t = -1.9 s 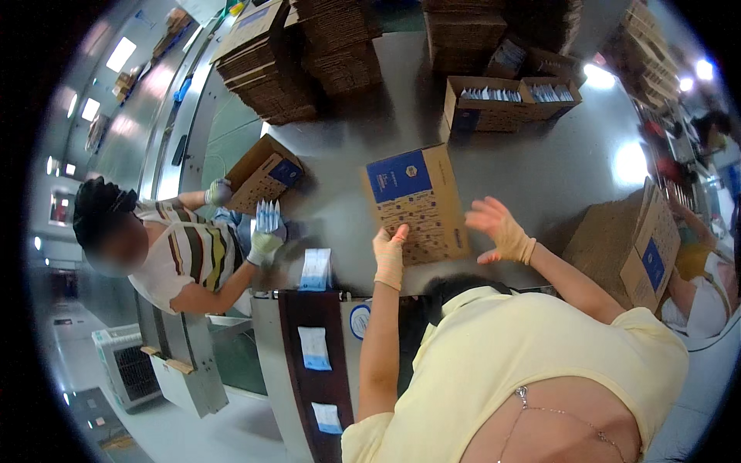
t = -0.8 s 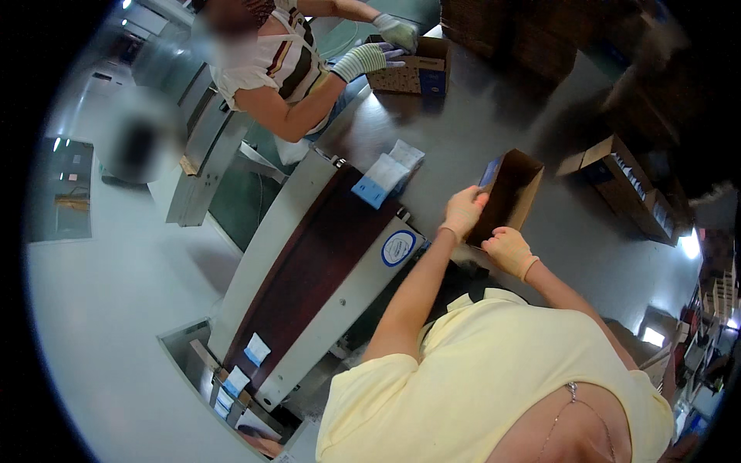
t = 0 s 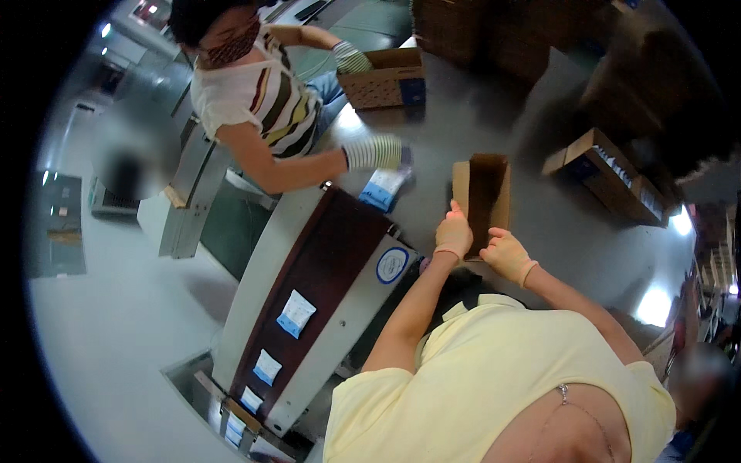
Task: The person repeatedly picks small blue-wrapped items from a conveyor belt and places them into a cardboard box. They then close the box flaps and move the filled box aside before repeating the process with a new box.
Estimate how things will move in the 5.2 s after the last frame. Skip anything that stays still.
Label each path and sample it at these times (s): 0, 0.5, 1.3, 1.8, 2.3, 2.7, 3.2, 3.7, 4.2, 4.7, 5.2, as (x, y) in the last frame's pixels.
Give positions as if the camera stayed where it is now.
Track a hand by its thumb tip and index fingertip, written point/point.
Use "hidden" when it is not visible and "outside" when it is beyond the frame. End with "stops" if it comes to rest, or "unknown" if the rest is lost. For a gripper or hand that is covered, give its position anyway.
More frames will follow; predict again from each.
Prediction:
cardboard box with blue label: (483, 203) (502, 194) (485, 175) (494, 181) (503, 186) (505, 184) (503, 184) (499, 183) stops
left hand: (468, 229)/(451, 203) (424, 225)/(423, 218) (400, 246)/(398, 230) (403, 248)/(402, 234) stops
right hand: (489, 256)/(490, 258) (496, 249)/(499, 252) (481, 231)/(481, 229) (486, 232)/(484, 230) (493, 237)/(489, 233) (493, 235)/(489, 232) (493, 236)/(489, 231) (490, 233)/(486, 229) (489, 235)/(487, 232) (489, 231)/(486, 227) (488, 233)/(483, 227)

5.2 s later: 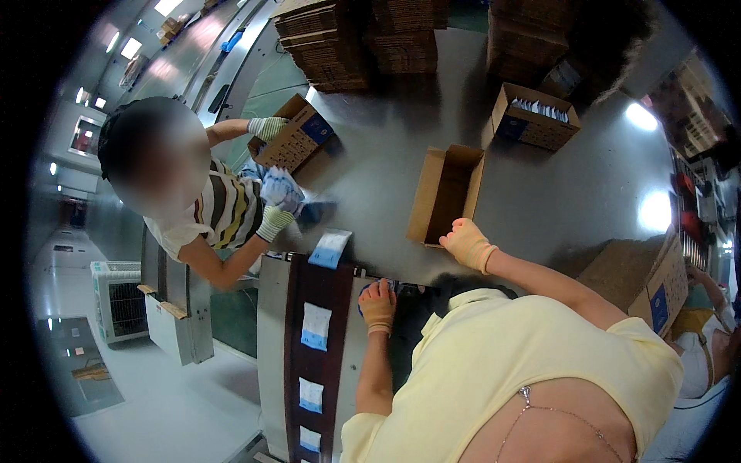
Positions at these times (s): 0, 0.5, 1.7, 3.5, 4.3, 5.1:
cardboard box with blue label: (447, 196) (450, 199) (452, 191) (412, 175) (435, 201) (436, 199)
bunch of blue-and-white packets: hidden hidden (297, 258) (427, 213) (440, 233) (441, 230)
bunch of blue-and-white packets: hidden hidden hidden hidden (315, 307) (359, 181)
left hand: (392, 291)/(384, 280) (397, 297)/(385, 285) (293, 257)/(289, 254) (432, 189)/(431, 182) (308, 304)/(299, 300) (361, 187)/(352, 177)
right hand: (457, 247)/(450, 244) (460, 249)/(455, 247) (459, 246)/(455, 241) (422, 240)/(428, 239) (446, 258)/(448, 258) (451, 258)/(455, 259)

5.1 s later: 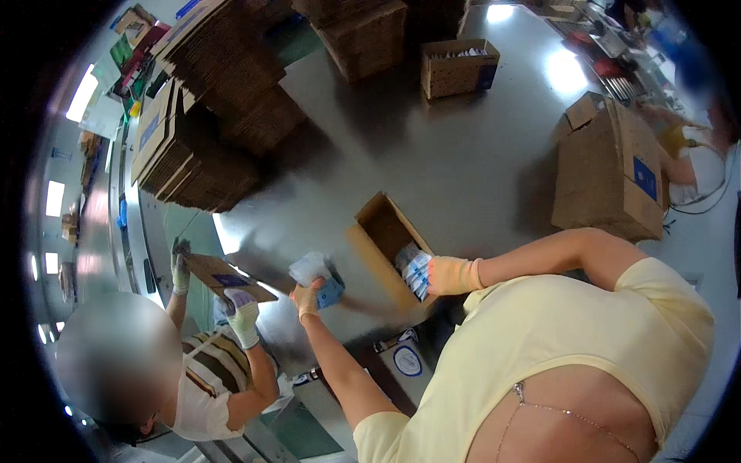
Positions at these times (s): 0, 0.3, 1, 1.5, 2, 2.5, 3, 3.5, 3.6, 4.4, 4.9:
cardboard box with blue label: (391, 249) (383, 248) (364, 240) (363, 253) (386, 251) (382, 247) (373, 244) (367, 237) (368, 229) (461, 47) (453, 62)
cardboard box with blue label: (639, 166) (639, 166) (639, 166) (639, 166) (639, 166) (639, 166) (639, 166) (639, 166) (639, 166) (639, 166) (627, 135)
bunch of blue-and-white packets: (415, 271) (408, 269) (386, 271) (399, 289) (413, 278) (406, 275) (396, 268) (386, 260) (387, 252) hidden hidden
bunch of blue-and-white packets: (317, 279) (332, 269) (375, 239) (395, 266) (392, 245) (392, 245) (392, 245) (392, 245) (386, 219) hidden hidden
bunch of blue-and-white packets: hidden hidden hidden hidden (379, 421) (328, 319) (311, 267) (358, 210) (363, 199) hidden hidden
left hand: (322, 280)/(308, 275) (353, 279)/(330, 249) (375, 263)/(350, 229) (384, 247)/(380, 243) (381, 428)/(366, 428) (332, 322)/(323, 320) (324, 273)/(311, 258) (346, 235)/(320, 216) (338, 240)/(315, 228) (378, 232)/(373, 224) (562, 133)/(560, 117)
right hand: (440, 288)/(444, 285) (431, 288)/(434, 286) (407, 286)/(409, 283) (415, 298)/(417, 291) (431, 286)/(432, 284) (427, 283)/(429, 282) (414, 280)/(414, 279) (395, 278)/(398, 272) (393, 265)/(400, 258) (454, 80)/(461, 75) (644, 165)/(649, 181)

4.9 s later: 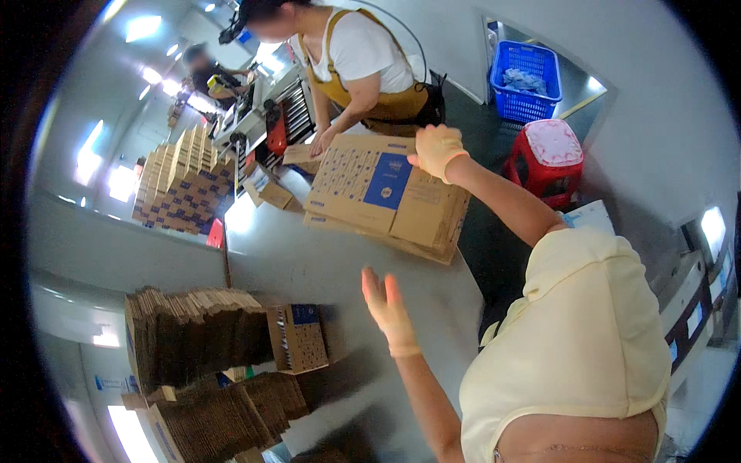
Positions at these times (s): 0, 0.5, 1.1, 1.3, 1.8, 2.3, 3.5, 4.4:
cardboard box with blue label: (382, 185) (327, 285) (434, 418) (462, 443) (506, 423) (474, 438) (489, 425) (493, 415)
left hand: (392, 279)/(372, 270) (356, 332)/(353, 329) (485, 415)/(477, 404) (512, 415)/(499, 403) (516, 435)/(519, 439) (496, 438)/(490, 446) (514, 419)/(505, 447) (578, 391)/(572, 399)
right hand: (411, 161)/(428, 151) (374, 263)/(365, 226) (471, 429)/(438, 431) (512, 445)/(485, 445) (516, 391)/(512, 405) (509, 384)/(475, 400) (524, 383)/(521, 384) (525, 376)/(523, 379)

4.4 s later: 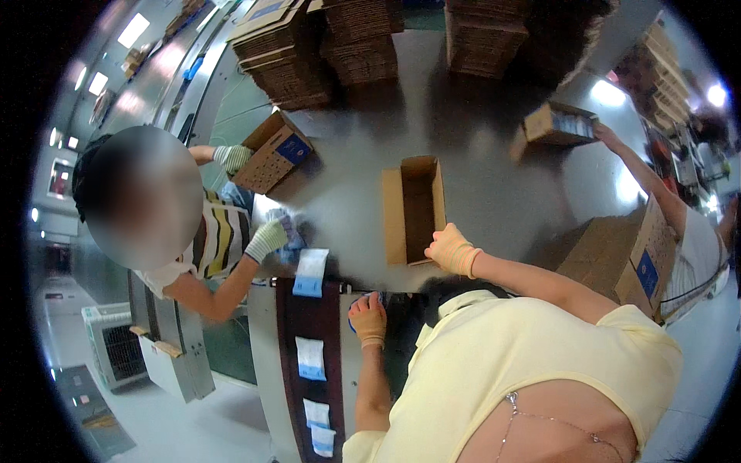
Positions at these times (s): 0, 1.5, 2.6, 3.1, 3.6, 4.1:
cardboard box with blue label: (415, 211) (425, 215) (436, 198) (434, 194) (419, 184) (406, 183)
crumpled blue-and-white packets: hidden (320, 399) (400, 391) (434, 414) (554, 400) hidden
left hand: (378, 303)/(375, 294) (316, 397)/(301, 396) (404, 388)/(402, 387) (436, 414)/(432, 408) (555, 401)/(552, 401) (531, 429)/(528, 423)
right hand: (442, 259)/(439, 256) (451, 264)/(448, 258) (461, 242)/(458, 235) (459, 227)/(452, 216) (441, 213)/(428, 200) (427, 219)/(418, 206)

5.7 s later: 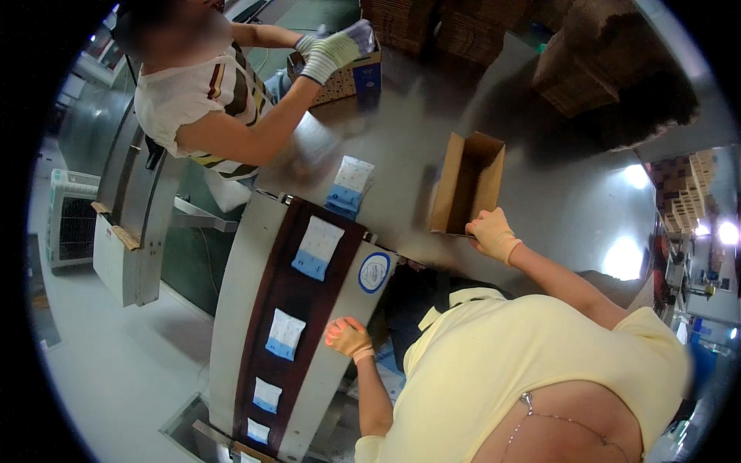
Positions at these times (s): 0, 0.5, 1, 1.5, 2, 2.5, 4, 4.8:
cardboard box with blue label: (468, 184) (458, 177) (446, 168) (458, 168) (438, 141) (437, 141) (438, 161) (428, 138)
bunch of blue-and-white packets: (350, 185) (350, 185) (350, 185) (408, 168) (421, 140) (443, 168) (440, 196) (430, 179)
bunch of blue-and-white packets: hidden hidden hidden hidden hidden (339, 163) (349, 165) (451, 137)
left hand: (348, 318)/(345, 323) (338, 312)/(335, 316) (294, 210)/(289, 208) (395, 179)/(391, 162) (418, 154)/(410, 129) (425, 187)/(433, 157) (347, 182)/(339, 168) (440, 161)/(438, 119)
right hand: (474, 242)/(474, 235) (462, 235)/(463, 228) (452, 224)/(449, 219) (469, 224)/(466, 221) (453, 198)/(449, 193) (434, 206)/(436, 207) (450, 221)/(451, 222) (432, 204)/(434, 203)

